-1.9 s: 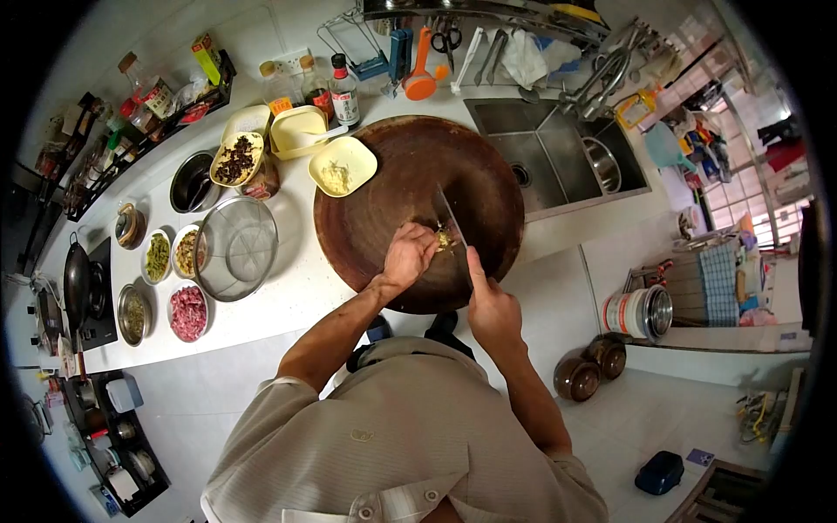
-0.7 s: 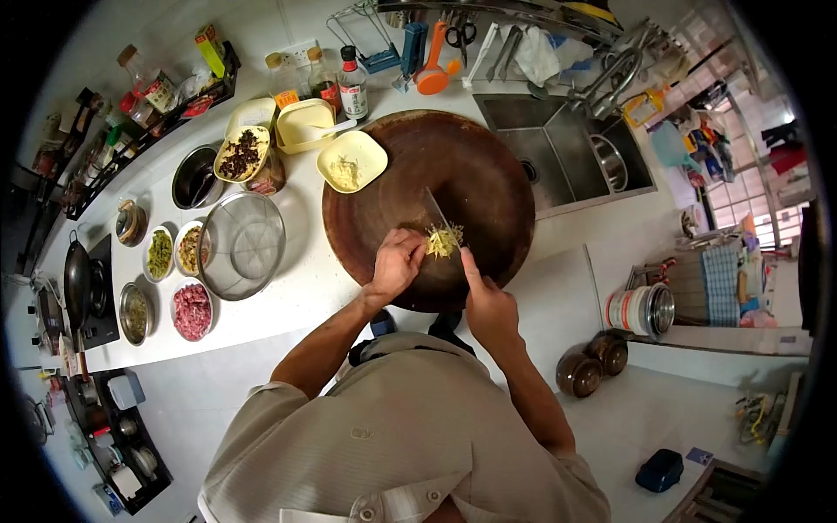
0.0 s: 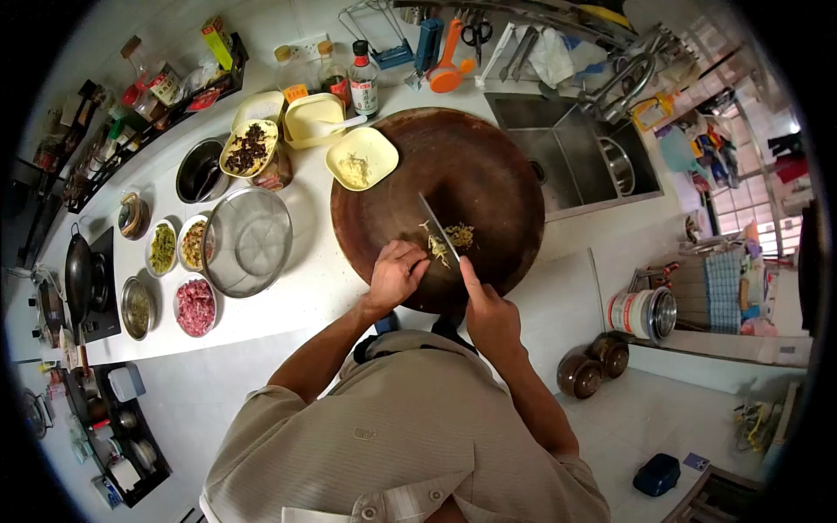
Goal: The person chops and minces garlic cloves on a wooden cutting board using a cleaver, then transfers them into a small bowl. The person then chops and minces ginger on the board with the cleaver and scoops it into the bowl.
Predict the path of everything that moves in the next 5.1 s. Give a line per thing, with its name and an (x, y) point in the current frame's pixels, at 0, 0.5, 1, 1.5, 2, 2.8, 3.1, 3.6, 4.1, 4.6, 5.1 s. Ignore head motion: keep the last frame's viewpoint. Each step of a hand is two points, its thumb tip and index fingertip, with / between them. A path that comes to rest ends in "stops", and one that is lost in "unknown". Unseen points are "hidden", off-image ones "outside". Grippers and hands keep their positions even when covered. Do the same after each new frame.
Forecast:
steel cleaver with wooden handle: (439, 228) (451, 227) (461, 222) (458, 232) (480, 205) (455, 239) (459, 226) (460, 220) (454, 233) (463, 221) (454, 239)
left hand: (426, 263)/(424, 255) (442, 272)/(443, 260) (441, 242)/(444, 235) (451, 265)/(440, 245) (446, 252)/(441, 235) (436, 254)/(434, 246) (444, 258)/(441, 248) (425, 250)/(421, 239) (427, 254)/(423, 243) (431, 250)/(430, 240) (414, 258)/(412, 250)
right hand: (475, 299)/(469, 258) (484, 299)/(478, 259) (504, 288)/(493, 249) (514, 283)/(496, 248) (527, 263)/(513, 225) (519, 279)/(497, 250) (519, 273)/(499, 242) (518, 270)/(499, 237) (513, 279)/(493, 249) (519, 270)/(500, 238) (515, 281)/(495, 250)

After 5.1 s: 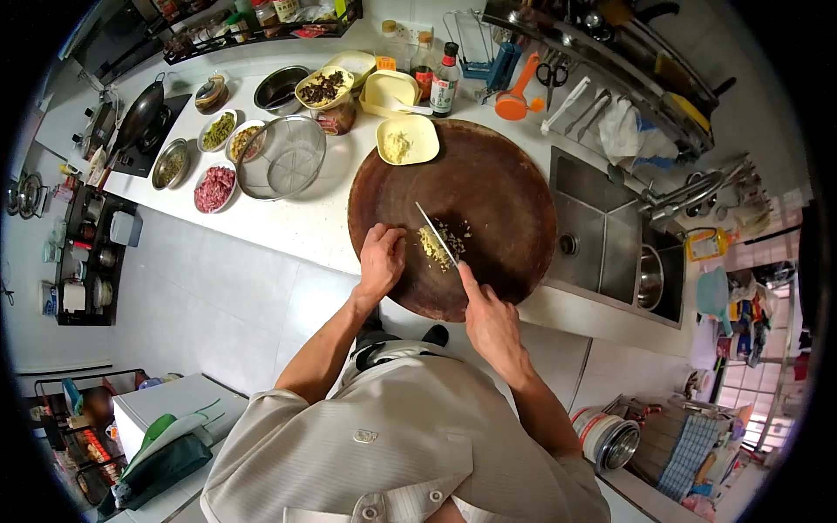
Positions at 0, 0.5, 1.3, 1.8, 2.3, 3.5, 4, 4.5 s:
steel cleaver with wooden handle: (438, 235) (448, 232) (452, 231) (441, 230) (476, 247) (475, 247) (484, 265) (506, 253)
left hand: (401, 240)/(403, 232) (418, 263)/(418, 250) (406, 240)/(410, 229) (421, 249)/(429, 239) (420, 286)/(450, 252) (423, 225)/(465, 241) (413, 201)/(453, 213) (422, 219)/(424, 200)
right hand: (475, 306)/(469, 264) (481, 303)/(476, 262) (481, 306)/(480, 263) (475, 306)/(470, 262) (495, 291)/(502, 256) (499, 292)/(502, 256) (510, 313)/(512, 274) (527, 305)/(535, 271)

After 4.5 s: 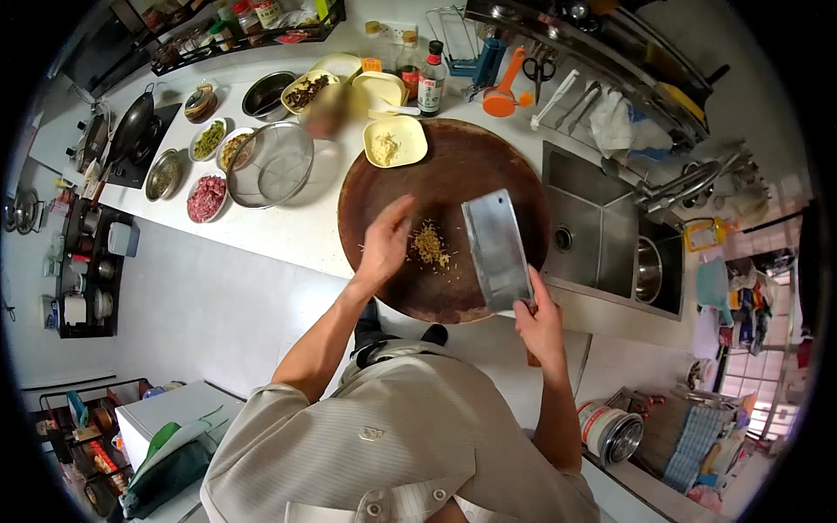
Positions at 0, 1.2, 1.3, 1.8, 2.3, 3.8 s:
steel cleaver with wooden handle: (497, 252) (417, 253) (438, 252) (440, 205) (468, 234) (481, 309)
left hand: (410, 221)/(412, 203) (320, 238)/(325, 235) (326, 238)/(331, 235) (359, 243)/(365, 244) (370, 248)/(375, 250) (412, 221)/(424, 215)
right hand: (521, 305)/(528, 270) (447, 291)/(440, 269) (466, 294)/(462, 270) (494, 243)/(483, 223) (518, 281)/(505, 257) (476, 349)/(475, 348)

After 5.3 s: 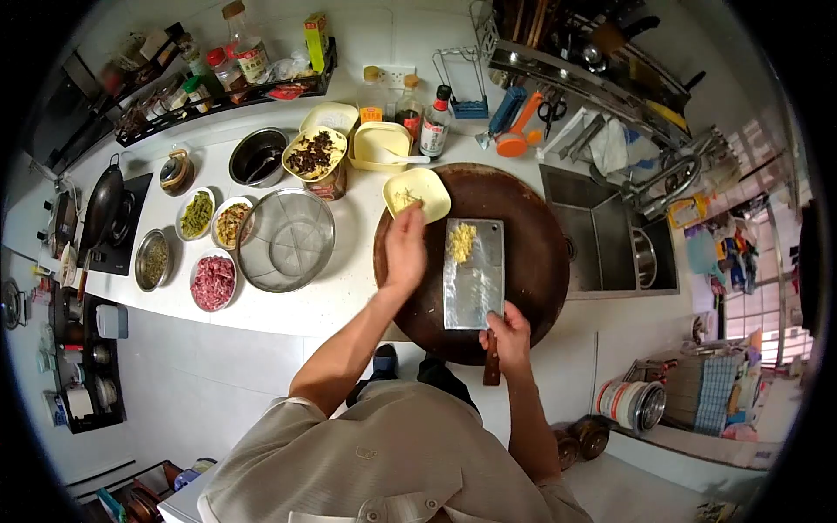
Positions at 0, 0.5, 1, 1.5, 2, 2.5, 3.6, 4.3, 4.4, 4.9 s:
steel cleaver with wooden handle: (473, 275) (460, 211) (467, 220) (476, 214) (490, 213) (562, 284) (438, 341) (470, 243) (467, 241) (462, 227)
pile of chopped ginger: (462, 242) (439, 185) hidden hidden hidden (416, 198) stops
left hand: (418, 212)/(420, 203) (429, 186)/(412, 171) (439, 171)/(426, 157) (436, 179)/(426, 163) (436, 186)/(428, 167) (394, 206)/(399, 222) (358, 262)/(363, 275) (394, 303)/(375, 301) (394, 308)/(377, 308) (415, 200)/(403, 197)
right hand: (490, 314)/(485, 308) (484, 248)/(480, 236) (494, 258)/(489, 244) (502, 255)/(495, 240) (512, 258)/(511, 241) (561, 320)/(558, 325) (451, 374)/(450, 378) (479, 284)/(481, 286) (478, 278)/(478, 282) (484, 266)/(480, 270)

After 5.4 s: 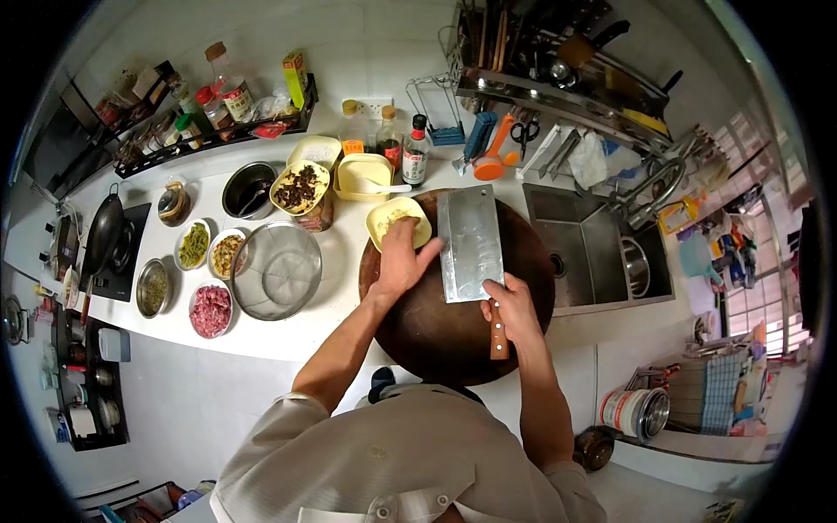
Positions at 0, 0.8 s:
left hand: (429, 235)/(418, 223) (404, 213)/(405, 222)
right hand: (484, 283)/(480, 282) (510, 296)/(508, 278)

